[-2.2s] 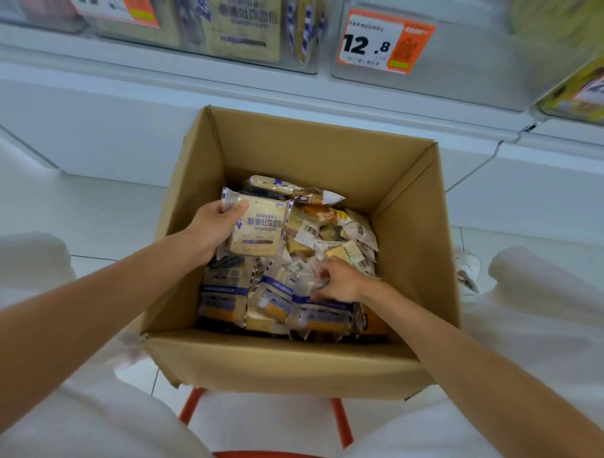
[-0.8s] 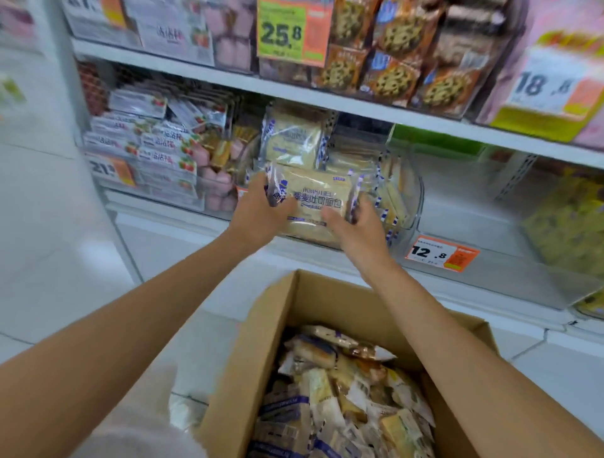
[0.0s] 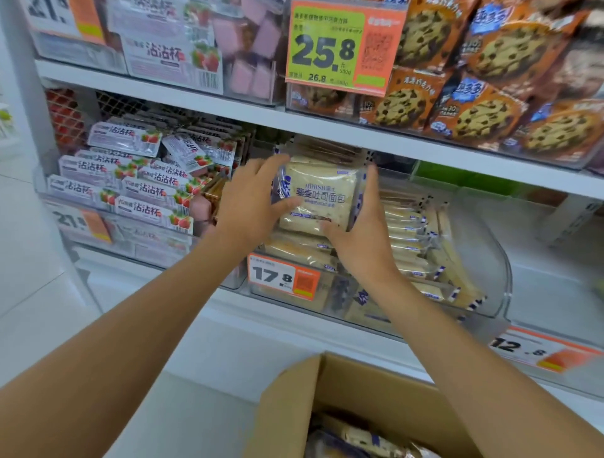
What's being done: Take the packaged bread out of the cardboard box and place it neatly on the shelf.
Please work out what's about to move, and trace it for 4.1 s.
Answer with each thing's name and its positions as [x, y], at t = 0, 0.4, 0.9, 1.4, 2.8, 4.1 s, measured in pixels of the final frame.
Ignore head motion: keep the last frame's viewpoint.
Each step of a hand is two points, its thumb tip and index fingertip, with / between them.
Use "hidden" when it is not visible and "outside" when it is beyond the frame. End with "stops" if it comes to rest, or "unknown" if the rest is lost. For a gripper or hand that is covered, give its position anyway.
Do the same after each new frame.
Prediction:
white bread pack with blue-striped edges: [363, 439] [363, 439] [364, 440] [353, 434] outside hidden
left hand: [300, 197]/[283, 151] [303, 209]/[278, 175] outside/[378, 456] [360, 449]/[364, 450] outside [433, 453]/[427, 444]
right hand: [326, 223]/[375, 169] [344, 240]/[374, 200] outside outside outside [473, 445]/[465, 409]

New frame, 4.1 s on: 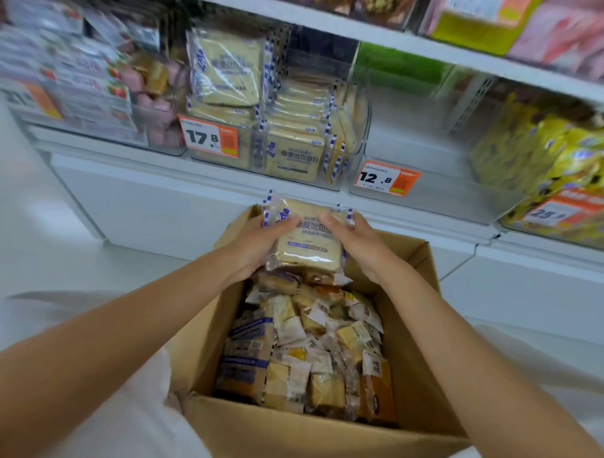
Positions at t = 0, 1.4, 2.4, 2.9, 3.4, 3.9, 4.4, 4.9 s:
white bread pack with blue-striped edges: [308, 236] [316, 64] [309, 60] [311, 60] [311, 60] [311, 60] hidden hidden
left hand: [299, 223]/[302, 226] [255, 90]/[244, 44] [256, 90]/[245, 42] [260, 97]/[243, 37] [234, 86]/[220, 57] [277, 139]/[272, 132] [285, 331]/[277, 310] [269, 331]/[269, 313]
right hand: [320, 214]/[333, 213] [317, 52]/[335, 52] [299, 77]/[308, 44] [301, 103]/[303, 95] [300, 113]/[304, 104] [318, 142]/[314, 145] [337, 316]/[331, 313] [321, 317]/[316, 311]

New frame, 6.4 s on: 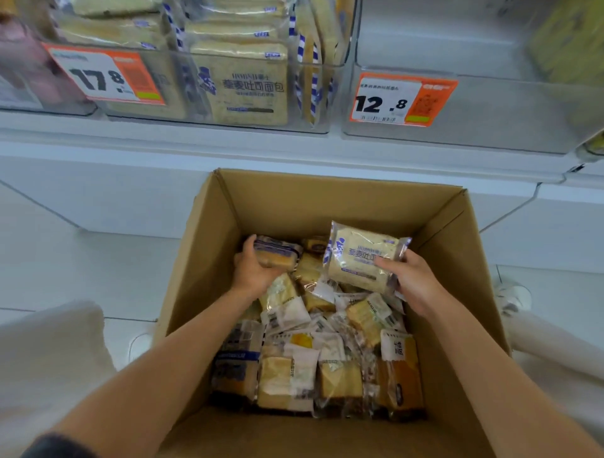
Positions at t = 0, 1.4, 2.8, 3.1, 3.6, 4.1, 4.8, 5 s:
white bread pack with blue-striped edges: [363, 257] [248, 270] [282, 280] [280, 266] [266, 268] hidden hidden hidden
white bread pack with blue-striped edges: [277, 253] [216, 242] [270, 242] [263, 229] [256, 217] hidden hidden hidden
white bread pack with blue-striped edges: [237, 364] [237, 364] [333, 255] [347, 241] [324, 263] [320, 233] [271, 170] [237, 35]
left hand: [283, 265]/[256, 241] [245, 239]/[219, 230] [317, 254]/[312, 241] [305, 243]/[301, 223] [289, 234]/[290, 217] [296, 228]/[306, 220] [271, 154]/[254, 127] outside/[189, 28]
right hand: [374, 261]/[374, 252] [289, 257]/[285, 247] [321, 263]/[313, 234] [352, 238]/[356, 250] [321, 253]/[353, 165] [319, 223]/[356, 196] [257, 173]/[297, 140] [227, 24]/[294, 25]

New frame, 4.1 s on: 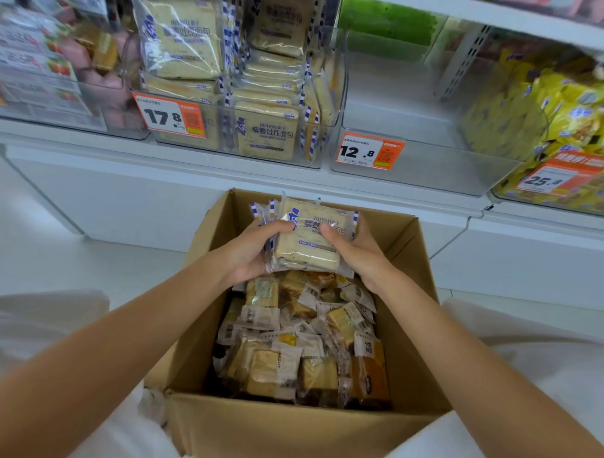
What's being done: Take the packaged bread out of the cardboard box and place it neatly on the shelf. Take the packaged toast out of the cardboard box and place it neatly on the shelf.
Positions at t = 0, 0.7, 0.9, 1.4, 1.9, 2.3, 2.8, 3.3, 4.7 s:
white bread pack with blue-striped edges: [313, 235] [288, 184] [279, 108] [261, 37] [274, 39] [270, 48] [275, 43] [265, 40] [274, 41]
left hand: [296, 231]/[302, 229] [289, 175]/[274, 159] [233, 53]/[243, 98] [223, 54]/[205, 1] [220, 54]/[203, 2] [221, 54]/[202, 1] [220, 53]/[204, 2] [219, 54]/[203, 3] [279, 193]/[277, 178]
right hand: [315, 225]/[338, 215] [282, 185]/[301, 170] [273, 102]/[306, 102] [259, 15]/[289, 34] [275, 21]/[313, 30] [279, 50]/[294, 56] [271, 48]/[310, 34] [254, 66]/outside [309, 171]/[309, 166]

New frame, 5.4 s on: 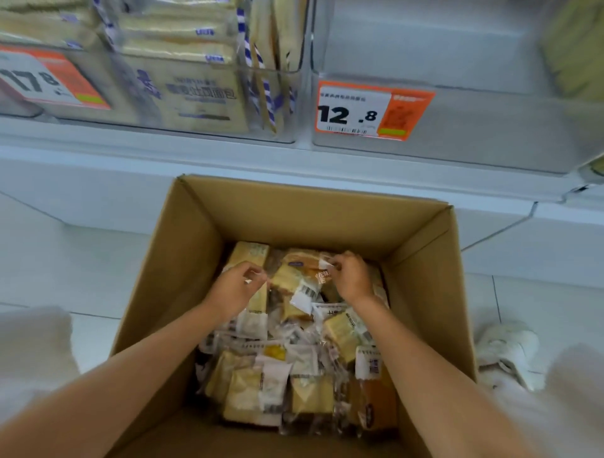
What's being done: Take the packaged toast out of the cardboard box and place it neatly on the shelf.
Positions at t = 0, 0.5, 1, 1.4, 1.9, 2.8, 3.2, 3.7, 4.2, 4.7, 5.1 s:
orange and white toast pack: [295, 285] [297, 293] [293, 300] [244, 282] [256, 287] hidden hidden hidden hidden hidden hidden
orange and white toast pack: [310, 262] [312, 265] [315, 268] [317, 270] [289, 260] [354, 163] outside [378, 17] [375, 9] [369, 6] [384, 8]
left hand: [267, 273]/[265, 274] [287, 290]/[270, 277] [266, 274]/[274, 292] [227, 262]/[241, 269] [240, 262]/[253, 273] [293, 56]/[290, 156] outside outside outside outside outside
right hand: [330, 266]/[330, 261] [311, 294]/[344, 253] [312, 264]/[310, 280] [317, 298]/[316, 271] [282, 284]/[292, 254] [348, 162]/[352, 153] outside [380, 27]/outside [379, 18]/outside [368, 40]/outside [394, 60]/[400, 29]

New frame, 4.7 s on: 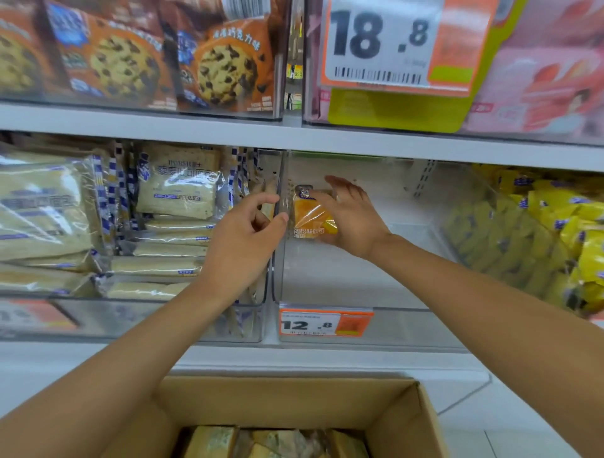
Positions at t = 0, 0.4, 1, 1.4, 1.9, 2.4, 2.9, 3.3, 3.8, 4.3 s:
orange and white toast pack: [316, 213] [328, 207] stops
left hand: [283, 210]/[282, 194] [287, 254]/[272, 249] outside outside outside outside outside outside outside outside
right hand: [318, 240]/[312, 190] [339, 287]/[340, 263] outside outside outside outside outside/[276, 457] outside outside/[303, 410] outside/[221, 416]

